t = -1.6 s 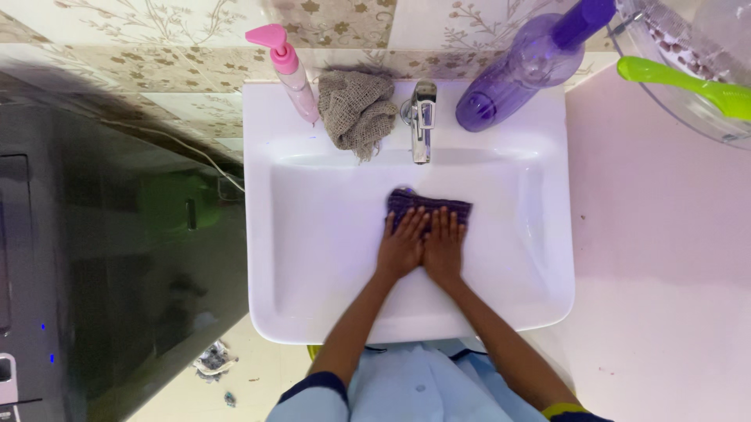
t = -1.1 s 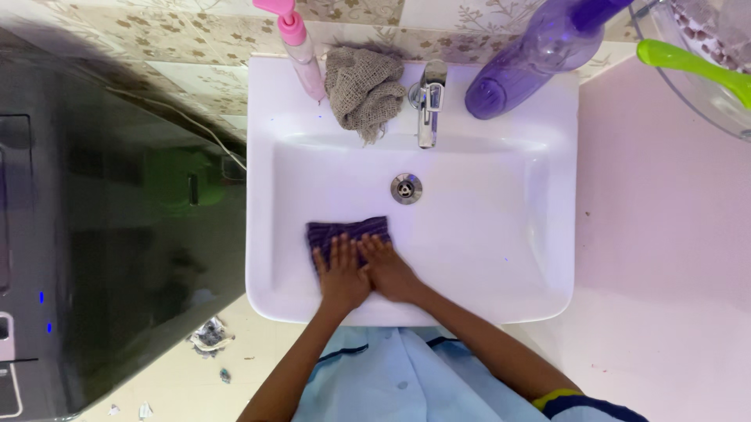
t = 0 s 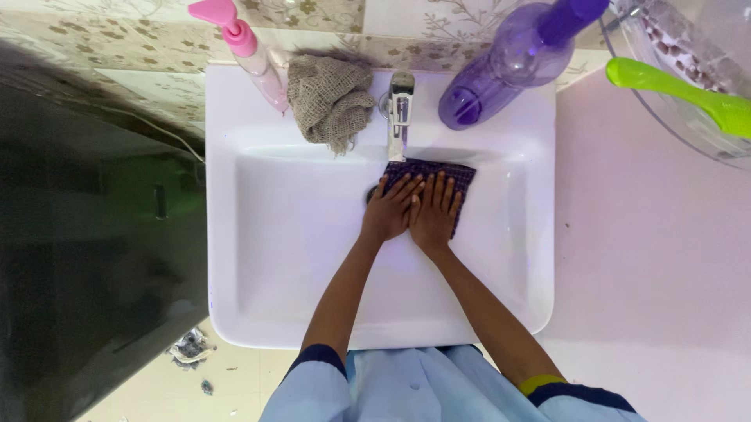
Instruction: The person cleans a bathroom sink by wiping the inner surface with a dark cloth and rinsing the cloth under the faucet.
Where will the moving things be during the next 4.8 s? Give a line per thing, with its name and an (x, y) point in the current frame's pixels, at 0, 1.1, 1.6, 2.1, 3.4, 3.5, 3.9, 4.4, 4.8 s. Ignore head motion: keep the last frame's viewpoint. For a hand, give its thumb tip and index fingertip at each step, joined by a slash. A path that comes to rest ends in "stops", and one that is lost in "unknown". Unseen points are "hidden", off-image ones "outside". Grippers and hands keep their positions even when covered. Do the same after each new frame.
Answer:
dark purple checked cloth: (429, 191) (438, 179) (327, 189) (385, 179) (258, 227) (259, 246) (278, 166) (288, 262) (388, 197)
left hand: (409, 206)/(416, 182) (420, 194)/(421, 172) (330, 208)/(324, 183) (375, 196)/(375, 174) (254, 260)/(246, 232) (257, 274)/(248, 246) (291, 191)/(278, 163) (298, 288)/(283, 265) (392, 220)/(386, 193)
right hand: (415, 197)/(432, 177) (425, 185)/(454, 162) (335, 205)/(331, 181) (375, 195)/(383, 171) (262, 252)/(257, 223) (267, 275)/(262, 246) (294, 193)/(292, 170) (297, 288)/(292, 268) (395, 222)/(394, 198)

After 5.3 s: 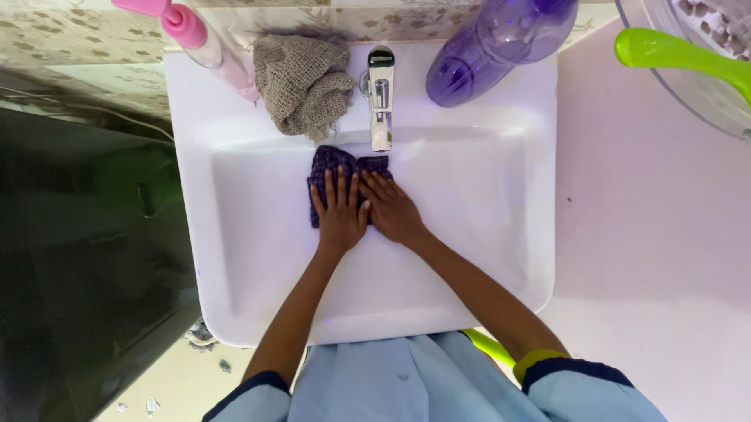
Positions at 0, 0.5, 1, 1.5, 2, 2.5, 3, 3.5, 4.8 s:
dark purple checked cloth: (347, 183) (417, 259) (317, 273) (512, 220) (507, 195) (454, 159) (457, 268) (373, 247) (237, 222)
left hand: (366, 202)/(353, 175) (428, 287)/(429, 264) (342, 292)/(332, 267) (519, 249)/(527, 223) (499, 228)/(497, 197) (445, 176)/(445, 153) (464, 300)/(452, 273) (379, 278)/(368, 250) (222, 259)/(235, 243)
right hand: (368, 204)/(361, 179) (434, 288)/(437, 269) (345, 303)/(340, 274) (517, 248)/(538, 224) (504, 226)/(509, 197) (448, 175)/(455, 150) (460, 306)/(462, 273) (375, 284)/(378, 248) (229, 269)/(200, 245)

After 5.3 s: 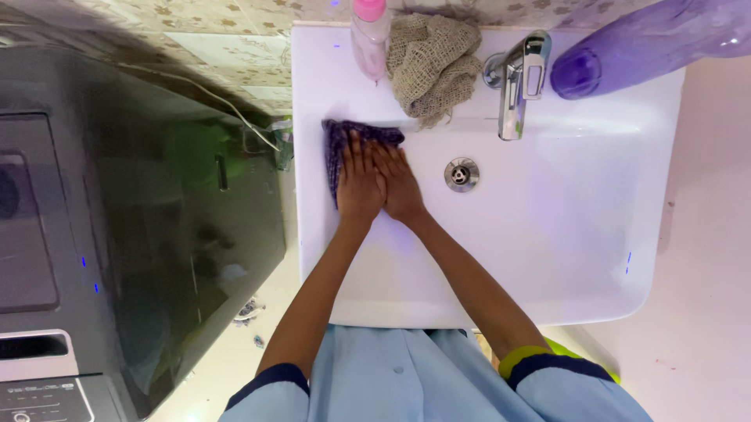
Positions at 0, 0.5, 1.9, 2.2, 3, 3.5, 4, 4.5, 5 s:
dark purple checked cloth: (360, 152) (518, 175) (466, 187) (497, 158) (478, 176) (402, 260) (371, 149) (336, 263) (316, 71)
left hand: (380, 169)/(365, 140) (521, 196)/(532, 173) (476, 219)/(468, 192) (506, 185)/(499, 155) (469, 202)/(463, 177) (403, 291)/(381, 267) (373, 179)/(357, 151) (339, 306)/(309, 281) (279, 103)/(273, 84)
right hand: (374, 176)/(373, 148) (521, 200)/(536, 179) (475, 226)/(474, 197) (510, 191)/(512, 165) (467, 202)/(473, 172) (401, 296)/(390, 264) (369, 183)/(363, 152) (334, 309)/(316, 279) (280, 106)/(270, 79)

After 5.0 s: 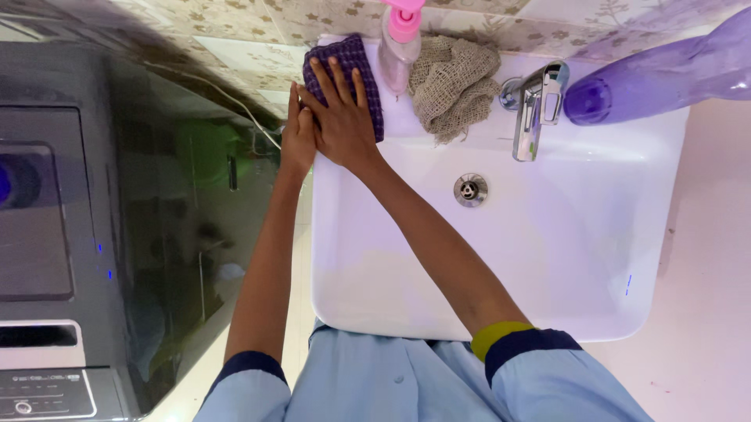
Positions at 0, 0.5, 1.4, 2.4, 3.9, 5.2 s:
dark purple checked cloth: (344, 84) (338, 258) (588, 189) (405, 172) (484, 213) (555, 262)
left hand: (304, 112)/(299, 93) (341, 297)/(323, 264) (566, 211)/(567, 185) (416, 199)/(391, 169) (485, 234)/(481, 207) (555, 289)/(555, 260)
right hand: (307, 116)/(300, 89) (333, 306)/(334, 265) (568, 209)/(589, 185) (397, 207)/(400, 171) (487, 236)/(490, 212) (561, 293)/(568, 272)

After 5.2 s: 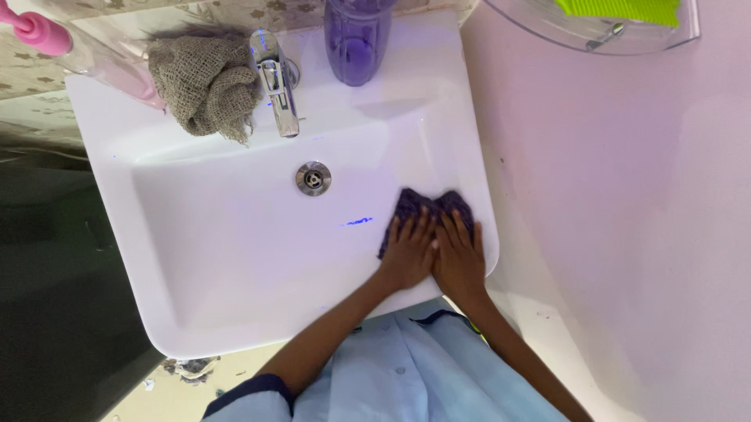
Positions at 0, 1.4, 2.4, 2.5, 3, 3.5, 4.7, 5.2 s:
dark purple checked cloth: (427, 219) (372, 254) (260, 224) (260, 184) (258, 267) (254, 176) (459, 198) (414, 175)
left hand: (435, 245)/(433, 217) (383, 279)/(367, 256) (270, 253)/(251, 228) (269, 212)/(249, 187) (271, 295)/(248, 272) (275, 193)/(247, 172) (493, 227)/(481, 191) (431, 192)/(409, 166)
right hand: (437, 247)/(439, 224) (385, 288)/(377, 251) (271, 258)/(262, 223) (270, 213)/(264, 183) (274, 310)/(267, 269) (274, 198)/(262, 172) (465, 227)/(487, 192) (413, 194)/(415, 163)

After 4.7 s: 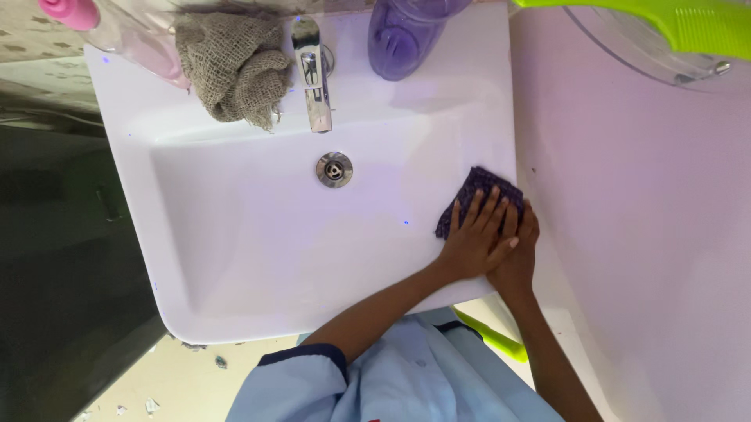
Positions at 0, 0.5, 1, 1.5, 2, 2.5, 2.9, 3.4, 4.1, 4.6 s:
dark purple checked cloth: (481, 205) (434, 176) (328, 263) (271, 276) (171, 172) (165, 171) (256, 173) (429, 154) (277, 291) (262, 176)
left hand: (514, 240)/(504, 200) (450, 196)/(429, 166) (366, 273)/(333, 253) (284, 292)/(264, 269) (123, 214)/(141, 192) (190, 211)/(173, 175) (274, 187)/(260, 161) (432, 176)/(432, 149) (301, 321)/(272, 295) (275, 207)/(254, 176)
right hand: (485, 236)/(512, 203) (432, 196)/(437, 164) (350, 288)/(346, 252) (283, 309)/(279, 266) (134, 216)/(133, 206) (189, 210)/(189, 172) (272, 187)/(265, 160) (430, 172)/(440, 145) (294, 331)/(287, 288) (273, 208)/(266, 173)

